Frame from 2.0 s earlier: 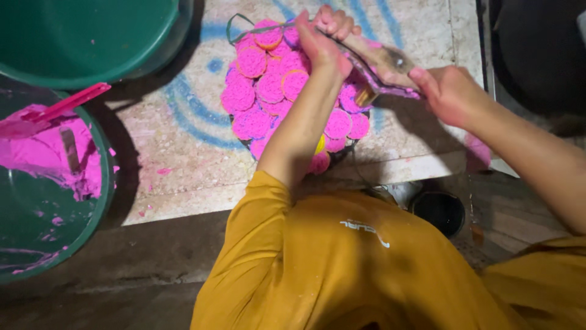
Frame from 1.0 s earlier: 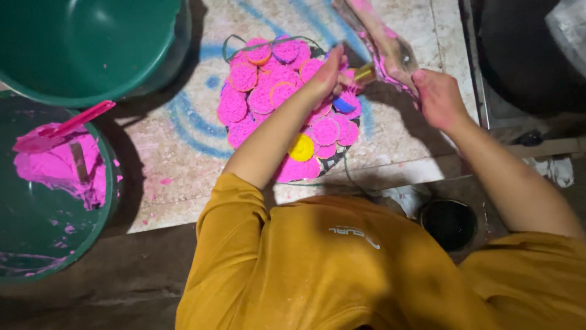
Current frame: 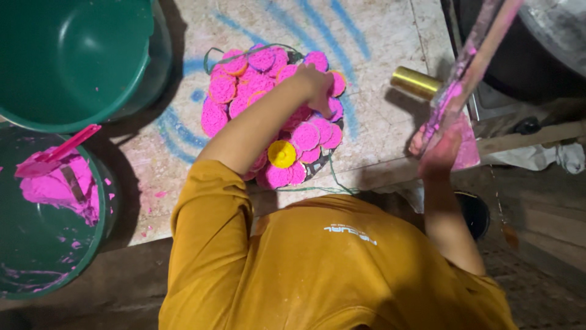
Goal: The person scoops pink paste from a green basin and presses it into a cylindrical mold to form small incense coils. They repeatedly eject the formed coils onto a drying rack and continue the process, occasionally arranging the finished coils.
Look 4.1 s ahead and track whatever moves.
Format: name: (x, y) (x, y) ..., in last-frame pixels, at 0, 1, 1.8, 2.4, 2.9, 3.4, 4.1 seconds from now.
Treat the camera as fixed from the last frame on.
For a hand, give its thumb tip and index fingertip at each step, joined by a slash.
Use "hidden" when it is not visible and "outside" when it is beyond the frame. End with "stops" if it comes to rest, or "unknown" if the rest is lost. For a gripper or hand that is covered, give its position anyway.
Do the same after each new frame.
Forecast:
wooden lever press with brass nozzle: (455, 92) (331, 194) outside (1, 280) (32, 262) (16, 260) outside
paste-covered spreading knife: (73, 183) (73, 183) (73, 183) (73, 183) (88, 208) (109, 216) outside
left hand: (326, 117)/(325, 91) (331, 195)/(329, 179) outside (34, 268)/(36, 260) (43, 253)/(47, 245) (22, 254)/(28, 244) outside
right hand: (460, 123)/(429, 131) (368, 215)/(375, 185) outside/(128, 309) (27, 216)/(14, 211) (58, 213)/(65, 207) (87, 221)/(97, 212) outside

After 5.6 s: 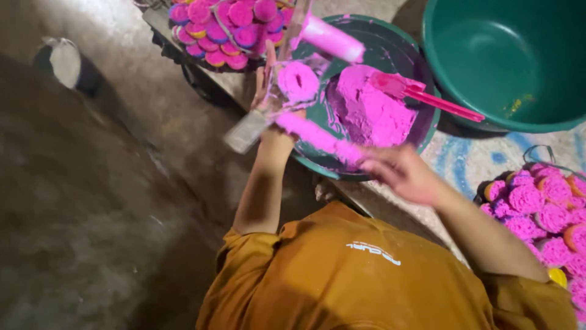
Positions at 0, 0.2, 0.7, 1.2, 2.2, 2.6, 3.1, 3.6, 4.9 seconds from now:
wooden lever press with brass nozzle: (295, 72) (300, 60) (306, 67) (343, 121) (301, 78) (307, 75) (307, 73) (383, 127) outside
paste-covered spreading knife: (328, 143) (338, 126) (332, 119) (354, 138) (329, 112) (338, 109) (359, 88) (458, 82) (391, 143)
left hand: (310, 76)/(284, 42) (314, 77)/(302, 47) (324, 69)/(279, 28) (332, 112)/(350, 96) (308, 89)/(294, 70) (313, 88)/(275, 47) (318, 86)/(308, 61) (352, 163)/(364, 172) outside
right hand: (365, 167)/(354, 150) (381, 151)/(365, 140) (371, 155)/(363, 139) (387, 159)/(383, 143) (360, 147)/(355, 134) (375, 137)/(369, 136) (384, 129)/(385, 138) (485, 130)/(484, 63) outside

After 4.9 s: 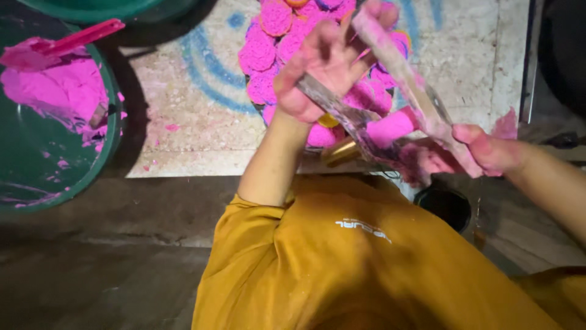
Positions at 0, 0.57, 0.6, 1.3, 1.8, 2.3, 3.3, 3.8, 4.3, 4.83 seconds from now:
wooden lever press with brass nozzle: (398, 124) (373, 83) (371, 83) (369, 83) (373, 79) (380, 74) (457, 18) (408, 70) hidden hidden
empty green plastic basin: (101, 5) (101, 5) (101, 5) (101, 5) (101, 5) (101, 5) (101, 5) (101, 5) (101, 5) outside
left hand: (302, 74)/(341, 7) (283, 27)/(302, 9) (281, 26)/(300, 11) (280, 16)/(304, 17) (275, 4)/(314, 8) outside (258, 159)/(245, 137) (204, 188)/(187, 169) (21, 323)/(13, 314) outside
right hand: (460, 126)/(424, 163) (434, 91)/(405, 114) (432, 92)/(405, 114) (423, 89)/(400, 122) (420, 87)/(405, 122) (428, 83)/(406, 112) (451, 49)/(492, 41) (377, 102)/(419, 72) (137, 89)/(147, 60) (94, 32)/(118, 27)

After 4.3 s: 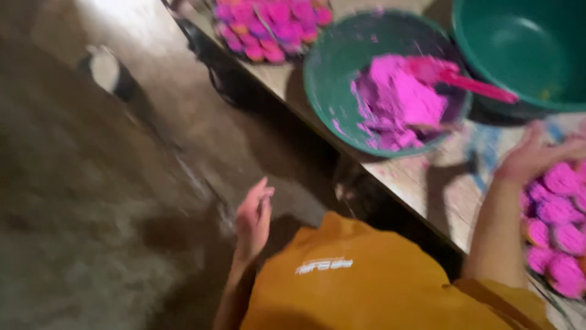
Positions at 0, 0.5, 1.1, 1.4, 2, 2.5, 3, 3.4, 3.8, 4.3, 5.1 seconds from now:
empty green plastic basin: (531, 41) (484, 31) outside outside (391, 9) stops
left hand: (265, 199)/(268, 189) (203, 119)/(205, 113) (190, 0)/outside outside outside outside outside outside outside outside outside
right hand: (503, 142)/(531, 134) (467, 89)/(473, 97) (449, 2)/(442, 5) outside outside outside outside outside outside outside outside

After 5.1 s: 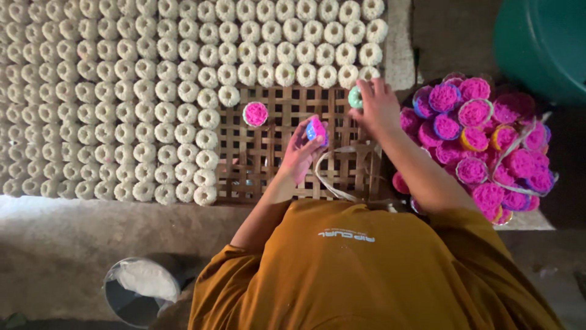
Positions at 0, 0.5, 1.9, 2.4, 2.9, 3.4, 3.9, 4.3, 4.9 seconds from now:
mint green mold cup: (357, 97) (348, 118) hidden hidden hidden hidden hidden hidden outside
blue mold cup: (315, 132) (309, 135) (317, 153) (304, 136) (285, 141) (238, 148) (290, 144) (290, 141) (348, 136)
pale green mold cup: (255, 114) (255, 114) (255, 114) (255, 114) (255, 114) (245, 122) (300, 145) (300, 136) (367, 136)
pink paste coil: (319, 128) (314, 133) hidden (310, 135) (292, 140) (285, 144) stops
pink paste coil: (255, 114) (255, 114) (255, 114) (255, 114) (255, 114) (246, 122) (309, 143) (329, 141) (340, 140)
pink paste coil: hidden hidden hidden hidden hidden hidden hidden (432, 112) (445, 106)
left hand: (318, 140)/(314, 119) (313, 144)/(309, 124) (327, 168)/(320, 139) (296, 146)/(304, 122) (286, 147)/(281, 120) (225, 146)/(226, 133) (296, 145)/(297, 128) (291, 133)/(291, 117) (358, 128)/(359, 117)
right hand: (352, 115)/(361, 84) (356, 126)/(358, 104) (552, 47)/(570, 45) (314, 151)/(310, 138) (315, 132)/(309, 124) (246, 133)/(238, 100) (306, 150)/(305, 132) (337, 140)/(333, 132) (437, 115)/(440, 84)

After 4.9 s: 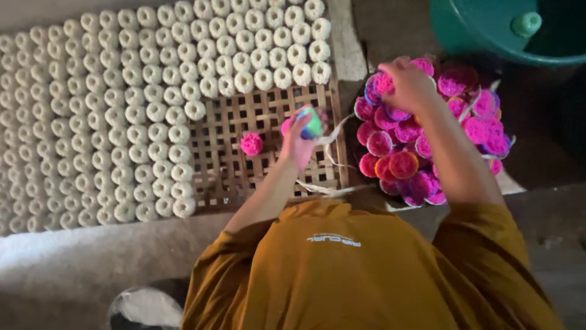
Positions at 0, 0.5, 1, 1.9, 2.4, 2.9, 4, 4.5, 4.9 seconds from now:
blue mold cup: (307, 128) (326, 137) (285, 134) (260, 124) (306, 129) (276, 137) (265, 137) (267, 134) (261, 132)
pale green mold cup: (312, 122) (330, 133) (290, 131) (263, 120) (309, 127) (281, 138) (268, 135) (271, 133) (265, 128)
blue mold cup: (377, 88) (339, 124) (297, 128) (267, 119) (313, 125) (288, 140) (277, 135) (277, 134) (267, 128)
blue mold cup: hidden (377, 91) (377, 91) (377, 91) (351, 96) (301, 143) (280, 134) (284, 131) (272, 124)
pink paste coil: (382, 84) (344, 125) (304, 121) (297, 115) (284, 102) stops
left hand: (308, 118)/(310, 108) (325, 126)/(338, 115) (301, 138)/(294, 126) (283, 123)/(264, 107) (312, 125)/(315, 113) (279, 133)/(290, 118) (275, 134)/(280, 120) (288, 140)/(277, 118) (279, 138)/(259, 109)
right hand: (383, 96)/(379, 67) (340, 148)/(339, 110) (313, 130)/(316, 119) (307, 122)/(307, 112) (345, 113)/(346, 82) (306, 157)/(288, 130) (281, 153)/(272, 107) (295, 135)/(295, 127) (353, 120)/(356, 99)

